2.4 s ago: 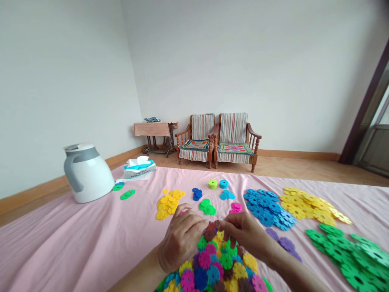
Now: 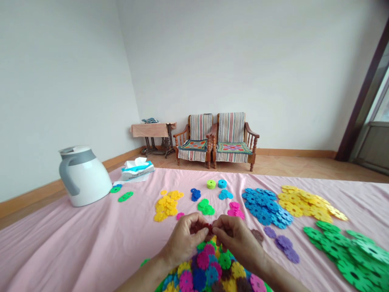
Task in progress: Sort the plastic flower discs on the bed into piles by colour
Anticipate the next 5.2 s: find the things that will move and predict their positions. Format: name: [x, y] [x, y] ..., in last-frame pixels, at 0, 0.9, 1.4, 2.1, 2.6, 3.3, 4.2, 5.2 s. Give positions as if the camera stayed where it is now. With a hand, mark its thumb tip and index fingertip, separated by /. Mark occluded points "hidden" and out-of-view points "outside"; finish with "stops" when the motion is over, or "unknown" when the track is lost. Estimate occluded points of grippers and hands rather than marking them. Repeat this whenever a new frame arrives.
small dark red flower disc: [210, 230] [229, 222] hidden hidden hidden [212, 231] [123, 190] [123, 190]
left hand: [212, 230]/[209, 231] [205, 222]/[204, 228] [202, 219]/[200, 225] [199, 216]/[197, 222] [198, 216]/[197, 220] [211, 233]/[210, 235] [181, 205]/[183, 204] [206, 229]/[209, 234]
right hand: [212, 231]/[213, 238] [235, 222]/[239, 231] [268, 233]/[268, 238] [266, 240]/[264, 241] [268, 248]/[262, 248] [221, 227]/[227, 236] [223, 227]/[227, 237] [226, 223]/[226, 231]

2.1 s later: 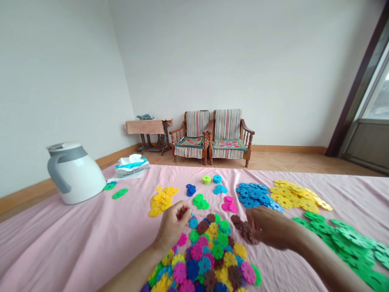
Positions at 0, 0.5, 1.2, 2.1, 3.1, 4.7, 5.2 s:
small dark red flower disc: hidden hidden [206, 224] [116, 187] stops
left hand: [193, 211]/[191, 216] [192, 210]/[191, 215] [205, 226]/[203, 228] [176, 201]/[178, 200] [199, 222]/[203, 228] [195, 215]/[192, 225] [200, 232]/[208, 223]
right hand: [257, 231]/[255, 232] [258, 239]/[253, 239] [214, 220]/[220, 229] [216, 221]/[220, 230] [219, 216]/[219, 224] [268, 226]/[263, 229] unknown

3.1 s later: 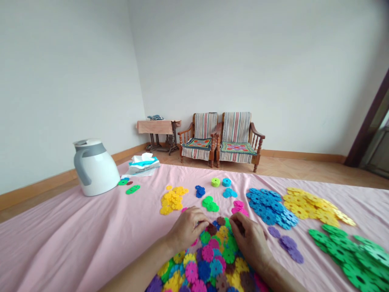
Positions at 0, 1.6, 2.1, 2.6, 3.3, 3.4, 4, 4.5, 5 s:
brown flower disc: hidden [212, 229] [212, 229] [227, 229] [249, 230] [251, 229] [247, 224] [247, 224] hidden
brown flower disc: hidden [222, 220] [222, 220] [222, 220] [222, 219] [222, 219] [221, 219] [218, 210] [248, 224]
left hand: [211, 223]/[214, 229] [206, 215]/[203, 225] [211, 233]/[218, 225] [211, 225]/[217, 225] [251, 233]/[258, 236] [248, 231]/[257, 229] [220, 224]/[226, 221] [221, 217]/[225, 217] [241, 217]/[246, 218]
right hand: [231, 219]/[230, 227] [284, 233]/[278, 236] unknown

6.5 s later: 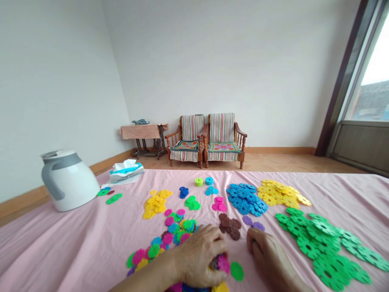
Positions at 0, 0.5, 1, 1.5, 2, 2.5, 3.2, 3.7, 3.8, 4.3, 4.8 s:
heap of mixed-colour flower discs: [182, 258] [178, 266] [171, 256] stops
small pink flower disc: [181, 213] [181, 213] [181, 213] [180, 214] [198, 205] hidden hidden hidden hidden hidden hidden
small pink flower disc: [168, 213] [168, 213] hidden hidden hidden hidden [170, 211] [210, 200] [213, 200] hidden hidden
left hand: [225, 284]/[227, 261] [197, 262]/[201, 252] [179, 215]/[186, 212] [182, 216]/[186, 219] [195, 204]/[197, 207] [197, 197]/[201, 197] [170, 212]/[168, 219] [205, 200]/[209, 203] [209, 199]/[212, 202] [172, 213]/[176, 214] [171, 211]/[172, 219]
right hand: [255, 245]/[253, 253] [256, 244]/[253, 254] [255, 244]/[253, 255] [237, 255]/[236, 268] [238, 247]/[238, 258] stops

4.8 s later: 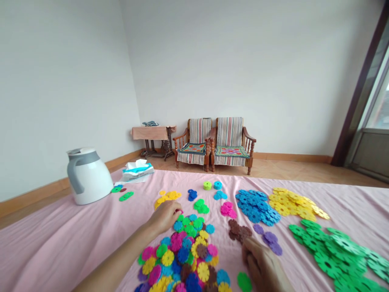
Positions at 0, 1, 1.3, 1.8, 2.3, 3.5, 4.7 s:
small green flower disc: hidden hidden hidden [201, 222] [200, 225] [204, 211] [205, 211]
brown flower disc: hidden hidden hidden hidden hidden [201, 224] [228, 214]
left hand: [181, 212]/[181, 220] [197, 209]/[201, 211] [196, 225]/[200, 224] [184, 218]/[187, 222] [188, 227]/[191, 228] [190, 232]/[195, 232] [189, 230]/[192, 233]
right hand: [248, 255]/[249, 266] [248, 256]/[248, 266] [248, 256]/[248, 266] [209, 221]/[206, 221] [204, 230]/[204, 223] [211, 208]/[207, 207] [229, 221]/[225, 225]

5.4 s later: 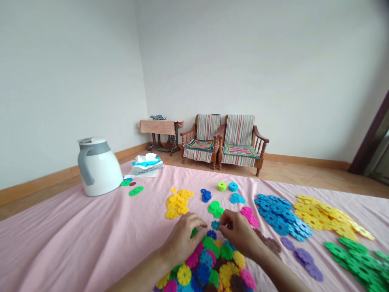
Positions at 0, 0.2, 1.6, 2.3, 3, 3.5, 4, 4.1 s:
small green flower disc: hidden hidden [211, 245] [215, 230] [217, 218] [217, 218] hidden hidden
green flower disc: [227, 252] [227, 252] [227, 252] [227, 252] [227, 250] [224, 216] hidden hidden
left hand: [207, 229]/[210, 231] [201, 227]/[204, 231] [197, 227]/[200, 232] [197, 227]/[201, 231] [200, 229]/[204, 232] [199, 229]/[204, 233] stops
right hand: [224, 228]/[222, 230] [228, 224]/[226, 224] [225, 249]/[217, 239] [221, 229]/[219, 230] [235, 260]/[228, 245] [231, 220]/[228, 218] [223, 239]/[207, 232] [223, 242]/[206, 237]

